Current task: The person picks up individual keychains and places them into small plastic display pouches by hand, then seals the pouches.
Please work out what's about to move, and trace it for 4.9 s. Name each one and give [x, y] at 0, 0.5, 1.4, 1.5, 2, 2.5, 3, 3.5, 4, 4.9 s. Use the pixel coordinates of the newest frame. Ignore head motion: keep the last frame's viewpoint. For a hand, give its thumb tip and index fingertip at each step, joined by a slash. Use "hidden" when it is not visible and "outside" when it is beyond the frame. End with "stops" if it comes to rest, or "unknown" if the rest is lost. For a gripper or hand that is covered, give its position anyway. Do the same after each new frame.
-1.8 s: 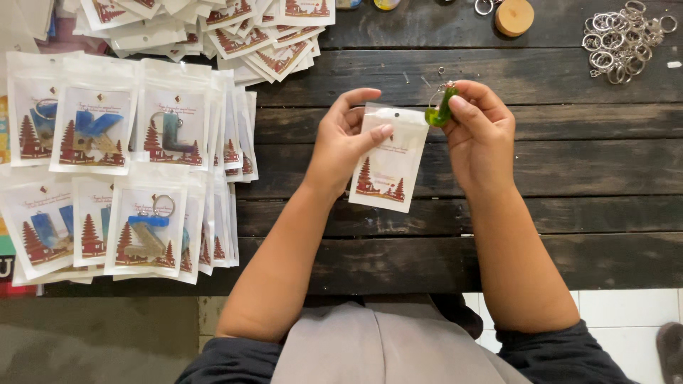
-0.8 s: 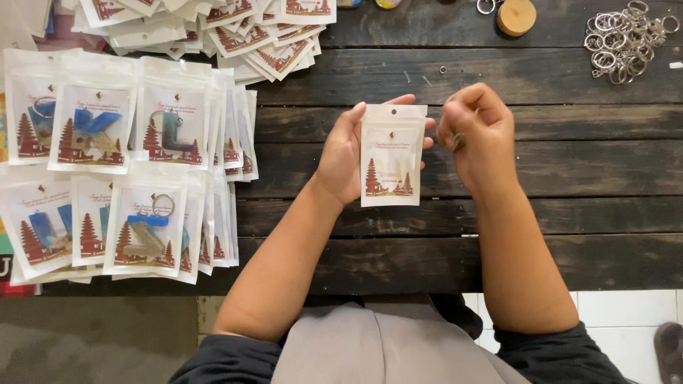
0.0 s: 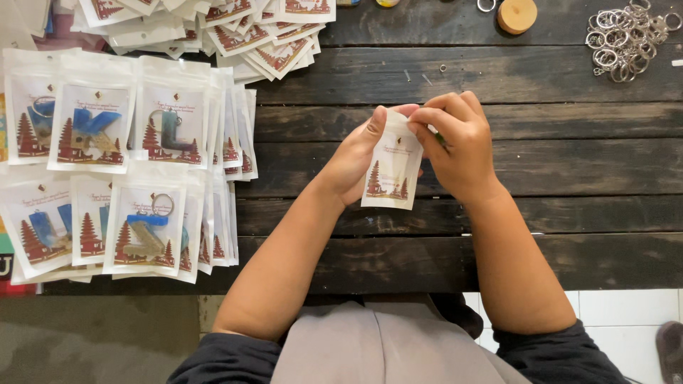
white display pouch with temple print: [393, 160] [393, 158] [390, 154] [392, 154] [385, 144] [389, 149] [394, 153] [389, 151] [387, 152] [381, 151]
green letter J keychain: [440, 137] [448, 138] [462, 140] [452, 135] [423, 120] [446, 100] [445, 85] [413, 85] [395, 135] [384, 149]
left hand: [382, 111]/[420, 111] [381, 108]/[414, 109] [380, 103]/[413, 104] [381, 104]/[414, 104] [364, 96]/[402, 88] [375, 102]/[408, 96] [382, 115]/[416, 104] [375, 112]/[412, 100] [373, 113]/[411, 100] [362, 106]/[403, 96]
right hand: [411, 118]/[414, 119] [416, 116]/[412, 124] [472, 87]/[448, 96] [471, 91]/[441, 99] [424, 123]/[425, 104] [452, 104]/[459, 89] [446, 93]/[459, 48] [410, 94]/[415, 62] [408, 113]/[401, 106] [398, 136]/[398, 130]

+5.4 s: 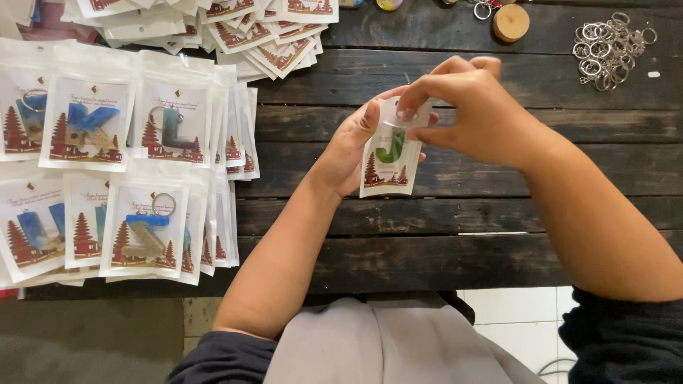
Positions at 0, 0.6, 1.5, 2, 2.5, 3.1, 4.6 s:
green letter J keychain: [392, 145] [395, 155] [394, 165] [395, 164] [395, 164] [390, 151] [388, 157]
left hand: [374, 105]/[414, 91] [376, 119]/[427, 97] [380, 114]/[422, 92] [380, 112]/[416, 99] [378, 110]/[417, 102] [373, 87]/[399, 96] [407, 118]/[396, 114]
right hand: [413, 139]/[404, 115] [424, 135]/[387, 110] [427, 138]/[395, 104] [421, 141]/[397, 111] [427, 133]/[398, 109] [423, 105]/[426, 96] [410, 105]/[407, 121]

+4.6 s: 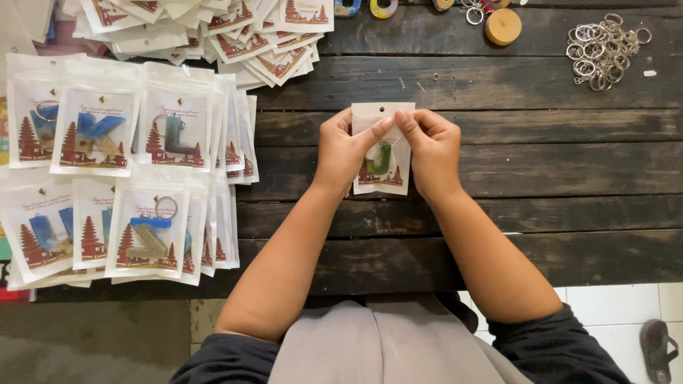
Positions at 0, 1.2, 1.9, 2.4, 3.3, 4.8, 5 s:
white display pouch with temple print: [382, 148] [387, 133] [382, 139] [369, 149] [31, 133] [37, 143] [37, 143]
green letter J keychain: [379, 159] [382, 144] [378, 149] [368, 160] [33, 150] stops
left hand: [396, 121]/[385, 117] [365, 105]/[367, 106] [360, 104]/[356, 107] [343, 152]/[336, 119] outside [308, 90]/[305, 51] [316, 56]/[309, 19]
right hand: [399, 108]/[397, 124] [416, 101]/[413, 105] [412, 110]/[412, 114] [405, 118]/[401, 121] [46, 112]/[26, 72] [306, 46]/[297, 39] [353, 22]/[339, 16]

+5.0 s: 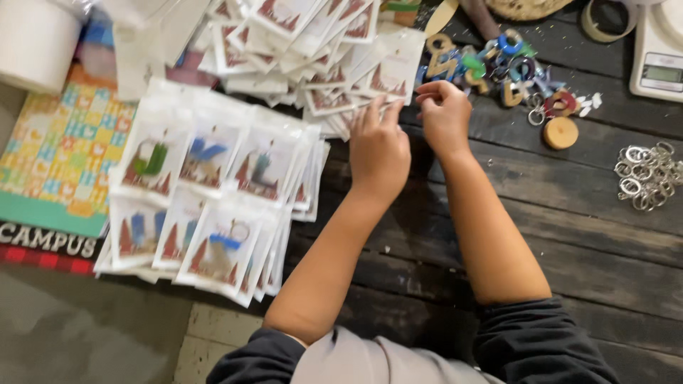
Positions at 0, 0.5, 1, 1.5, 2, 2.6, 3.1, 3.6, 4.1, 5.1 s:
white display pouch with temple print: [393, 64] [395, 63] [403, 64] [443, 143] [429, 225] [421, 230] stops
red letter O keychain: [560, 105] [560, 105] [560, 105] [560, 105] [560, 105] [560, 105] [560, 105] [560, 105] [560, 104] [568, 122]
left hand: [396, 130]/[400, 102] [391, 109]/[388, 78] [390, 107]/[390, 75] [411, 182]/[412, 157] [404, 252]/[414, 242] [402, 262]/[412, 257] [409, 263]/[417, 248] [444, 222]/[444, 213] [545, 108]/[577, 98] [586, 122]/[584, 110]
right hand: [429, 100]/[418, 93] [402, 90]/[412, 81] [421, 81]/[421, 86] [459, 172]/[463, 169] [444, 256]/[442, 250] [440, 262]/[437, 254] [445, 262]/[440, 252] [486, 239]/[478, 233] [576, 116]/[588, 107] [573, 131]/[597, 134]

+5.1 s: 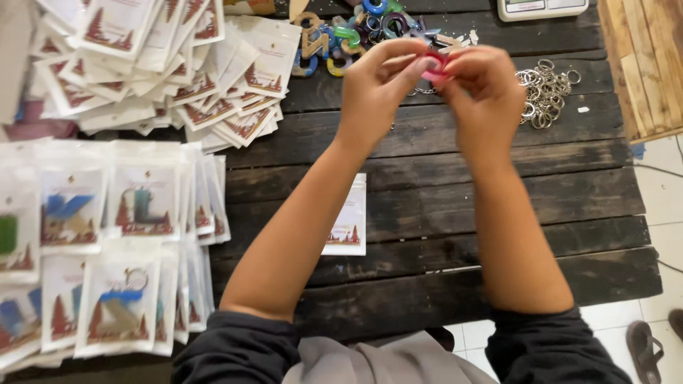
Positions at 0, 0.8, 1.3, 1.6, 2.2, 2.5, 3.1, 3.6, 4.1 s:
red letter O keychain: [433, 67] [339, 194] [344, 197] [348, 203] stops
left hand: [431, 63]/[427, 51] [326, 195]/[317, 176] [341, 197]/[345, 184] [337, 197]/[348, 184] [331, 197]/[349, 188] [332, 198]/[346, 187] [344, 203]/[345, 184] [336, 198]/[343, 188] [342, 202]/[342, 189]
right hand: [429, 75]/[447, 72] [350, 203]/[358, 177] [337, 211]/[349, 186] [337, 215]/[343, 187] [355, 198]/[349, 183] [359, 194]/[357, 178] [362, 191]/[362, 178] [365, 187]/[358, 180] [354, 197]/[355, 183]

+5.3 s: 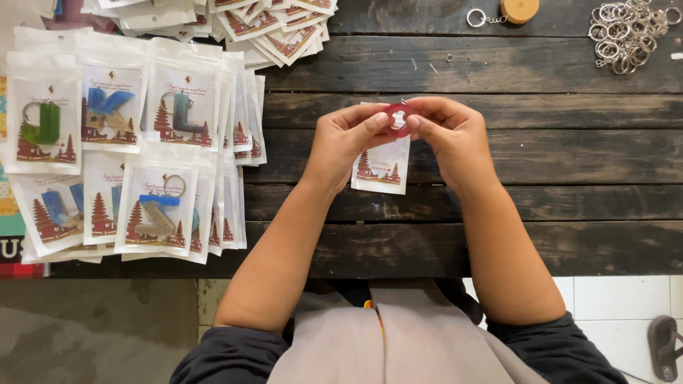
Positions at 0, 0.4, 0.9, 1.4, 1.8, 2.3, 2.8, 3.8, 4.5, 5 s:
white display pouch with temple print: [382, 149] [382, 149] [384, 149] [394, 139] [397, 151] [396, 155] [390, 151] [388, 146] stops
red letter O keychain: [398, 121] [404, 118] [419, 103] [444, 93] [465, 111] hidden hidden [436, 123] [438, 121] [459, 91]
left hand: [388, 115]/[390, 104] [395, 118]/[391, 104] [382, 133]/[374, 102] [387, 121]/[378, 94] [397, 117]/[395, 101] [381, 102]/[426, 117] [366, 96]/[419, 108] [378, 98]/[417, 111] [359, 90]/[408, 88] [362, 98]/[413, 97]
right hand: [408, 117]/[411, 102] [413, 117]/[415, 104] [427, 108]/[434, 92] [461, 94]/[459, 79] [428, 104]/[444, 103] [411, 107]/[413, 110] [410, 108]/[405, 116] [447, 112]/[427, 99] [428, 121]/[432, 108] [457, 91]/[462, 73]

